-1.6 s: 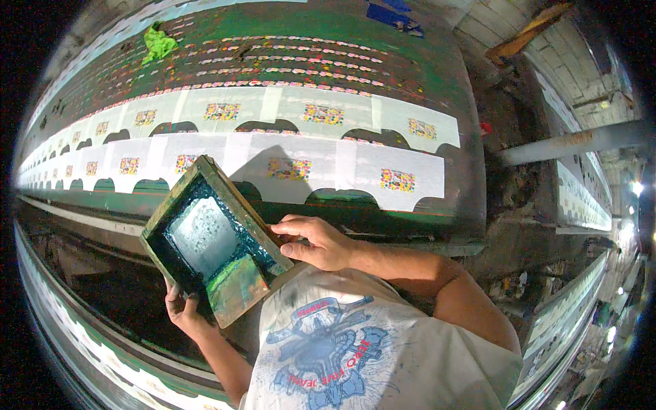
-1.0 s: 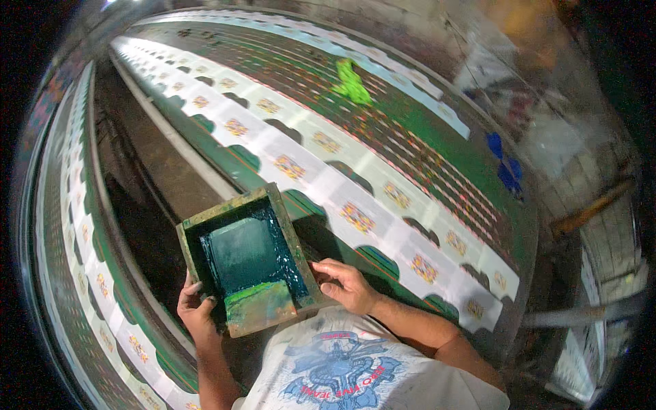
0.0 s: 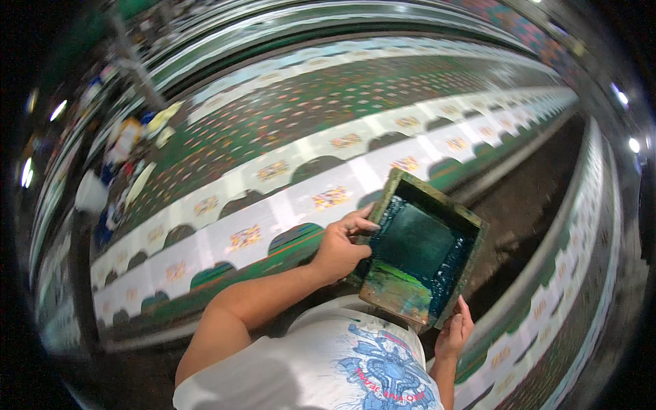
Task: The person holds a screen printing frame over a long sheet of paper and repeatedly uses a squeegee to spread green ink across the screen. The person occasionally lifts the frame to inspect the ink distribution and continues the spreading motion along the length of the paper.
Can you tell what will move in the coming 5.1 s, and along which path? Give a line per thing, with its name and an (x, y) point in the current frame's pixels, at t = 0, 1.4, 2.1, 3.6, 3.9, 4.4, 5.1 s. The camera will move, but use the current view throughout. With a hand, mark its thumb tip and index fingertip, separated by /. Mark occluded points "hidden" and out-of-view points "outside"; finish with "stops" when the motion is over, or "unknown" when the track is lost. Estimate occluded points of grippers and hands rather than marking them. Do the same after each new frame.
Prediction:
wooden screen printing frame: (418, 248) (185, 320) (149, 344) (132, 341) stops
ink-stained wooden squeegee: (397, 292) (213, 352) (172, 364) (143, 369) stops
pale yellow rag: (139, 182) (139, 182) (139, 182) (139, 182) (142, 187) (166, 192) (164, 191)
left hand: (369, 252)/(378, 232) (190, 356)/(180, 351) (164, 380)/(155, 376) (122, 363)/(114, 355) stops
right hand: (458, 314)/(456, 295) (226, 309)/(226, 296) (166, 319)/(168, 312) (153, 203)/(155, 193) (156, 196)/(157, 186) (197, 177)/(197, 168) (168, 194)/(171, 191)

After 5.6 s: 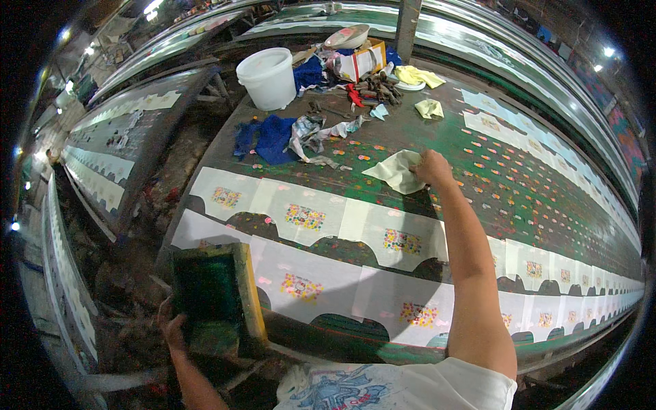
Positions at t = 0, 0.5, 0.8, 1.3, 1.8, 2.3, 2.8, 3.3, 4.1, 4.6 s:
wooden screen printing frame: (213, 295) (221, 292) (221, 289) (223, 290) (229, 283) (231, 278) (233, 344) (251, 390) (270, 383) (279, 369)
ink-stained wooden squeegee: (215, 338) (219, 334) (220, 331) (224, 332) (230, 326) (219, 328) (187, 355) (194, 388) (209, 384) (212, 371)
pale yellow rag: (398, 170) (402, 169) (393, 164) (425, 176) (433, 193) (404, 267) hidden hidden hidden hidden
left hand: (183, 315)/(173, 296) (186, 312)/(179, 293) (187, 310)/(177, 289) (190, 309)/(179, 285) (195, 305)/(180, 282) (190, 291)/(178, 261) (191, 311)/(191, 288) (205, 346)/(213, 340) (222, 339)/(231, 327) (223, 324)/(234, 308)
right hand: (418, 168)/(426, 159) (421, 172)/(425, 165) (393, 177)/(398, 169) (433, 178)/(435, 170) (437, 192)/(429, 178) (390, 274)/(385, 264) (310, 332)/(309, 320) unknown

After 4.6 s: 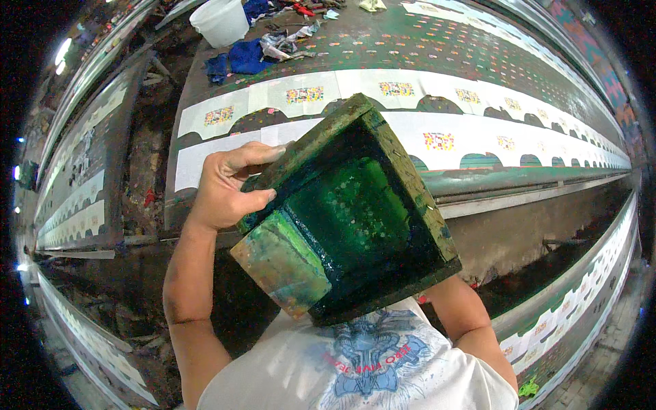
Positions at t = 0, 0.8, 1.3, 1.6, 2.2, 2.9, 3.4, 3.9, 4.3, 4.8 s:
wooden screen printing frame: (354, 213) (382, 235) (333, 218) (276, 225) (170, 234) (229, 181) stops
ink-stained wooden squeegee: (281, 263) (317, 294) (288, 285) (260, 284) (177, 281) (229, 222) (222, 220) (219, 213) (228, 198) (225, 152)
pale yellow rag: hidden hidden hidden (403, 115) (379, 38) stops
left hand: (270, 200)/(282, 158) (299, 225)/(314, 178) (255, 231)/(250, 183) (219, 248)/(204, 209) (155, 266)/(141, 242) (199, 205)/(196, 193) (200, 204)/(196, 198) (201, 206)/(195, 204) (200, 202)/(196, 189) (196, 201)/(193, 187)

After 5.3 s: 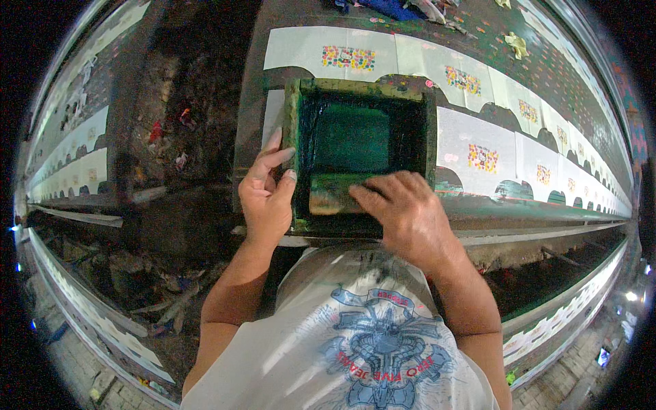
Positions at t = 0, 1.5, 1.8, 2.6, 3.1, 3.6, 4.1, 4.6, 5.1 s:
wooden screen printing frame: (359, 156) (479, 172) (479, 174) (470, 169) (474, 168) (478, 172) (477, 171) (489, 170) (539, 183)
ink-stained wooden squeegee: (348, 195) (471, 216) (471, 217) (481, 219) (492, 187) (487, 156) (480, 218) (489, 225) (538, 222)
left hand: (292, 175)/(292, 151) (428, 182)/(433, 175) (428, 185)/(431, 177) (430, 187)/(435, 178) (427, 177)/(430, 155) (431, 185)/(438, 167) (435, 189)/(438, 161) (437, 193)/(447, 173) (509, 196)/(521, 184)
right hand: (377, 212)/(358, 188) (508, 234)/(512, 219) (510, 234)/(513, 221) (494, 238)/(494, 220) (512, 188)/(502, 177) (509, 172)/(495, 152) (493, 237)/(485, 215) (517, 231)/(523, 217) (552, 231)/(554, 220)

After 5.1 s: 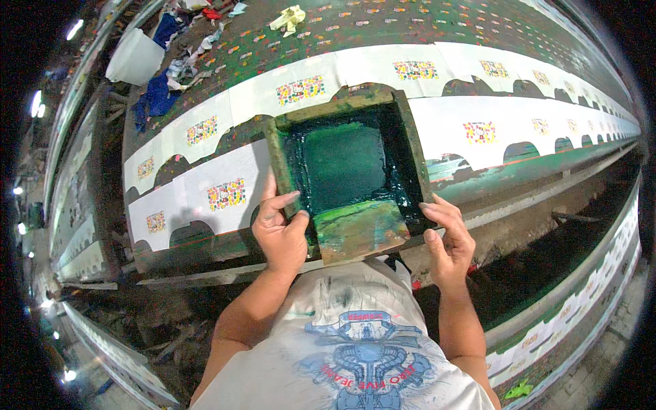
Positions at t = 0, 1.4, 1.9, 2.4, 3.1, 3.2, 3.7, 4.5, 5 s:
wooden screen printing frame: (346, 172) (370, 170) (366, 172) (365, 171) (451, 147) (472, 145) (468, 146) (476, 146) (480, 148)
ink-stained wooden squeegee: (361, 231) (357, 143) (361, 173) (368, 227) (471, 201) (489, 194) (503, 189) (498, 169) (486, 131)
left hand: (302, 212)/(296, 194) (320, 201)/(314, 179) (318, 203)/(316, 185) (325, 206)/(312, 178) (404, 185)/(409, 165) (424, 179)/(430, 159) (436, 177)/(438, 159) (443, 176)/(449, 171) (448, 177)/(455, 176)
right hand: (423, 232)/(424, 212) (394, 142)/(368, 132) (399, 179)/(370, 163) (392, 247)/(375, 222) (507, 203)/(508, 188) (519, 200)/(520, 185) (527, 205)/(532, 190) (517, 167)/(502, 157) (507, 138)/(486, 125)

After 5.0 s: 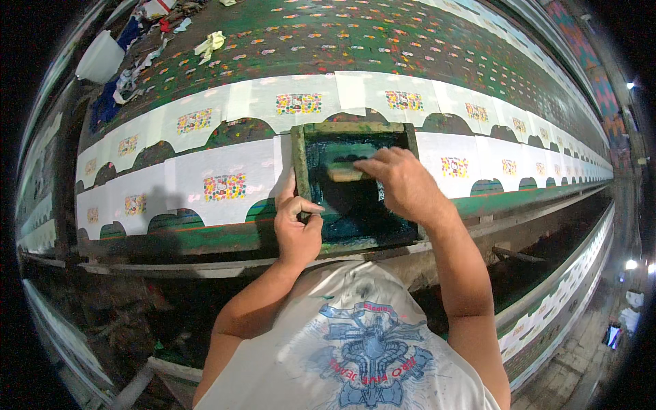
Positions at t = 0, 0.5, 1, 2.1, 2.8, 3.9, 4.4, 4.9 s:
wooden screen printing frame: (357, 187) (355, 183) (355, 184) (458, 176) (446, 175) (452, 180) (448, 179) (477, 175)
ink-stained wooden squeegee: (359, 170) (357, 231) (362, 237) (459, 216) (466, 215) (463, 187) (463, 217) (483, 214)
left hand: (314, 213)/(317, 213) (315, 212)/(317, 213) (310, 214)/(311, 212) (410, 194)/(412, 193) (412, 196)/(414, 197) (416, 194)/(421, 187) (415, 197)/(418, 174) (439, 195)/(448, 187)
right hand: (387, 179)/(362, 164) (373, 246)/(361, 226) (399, 240)/(403, 222) (490, 225)/(492, 214) (471, 227)/(465, 214) (477, 197)/(464, 182) (467, 236)/(467, 216) (507, 218)/(509, 208)

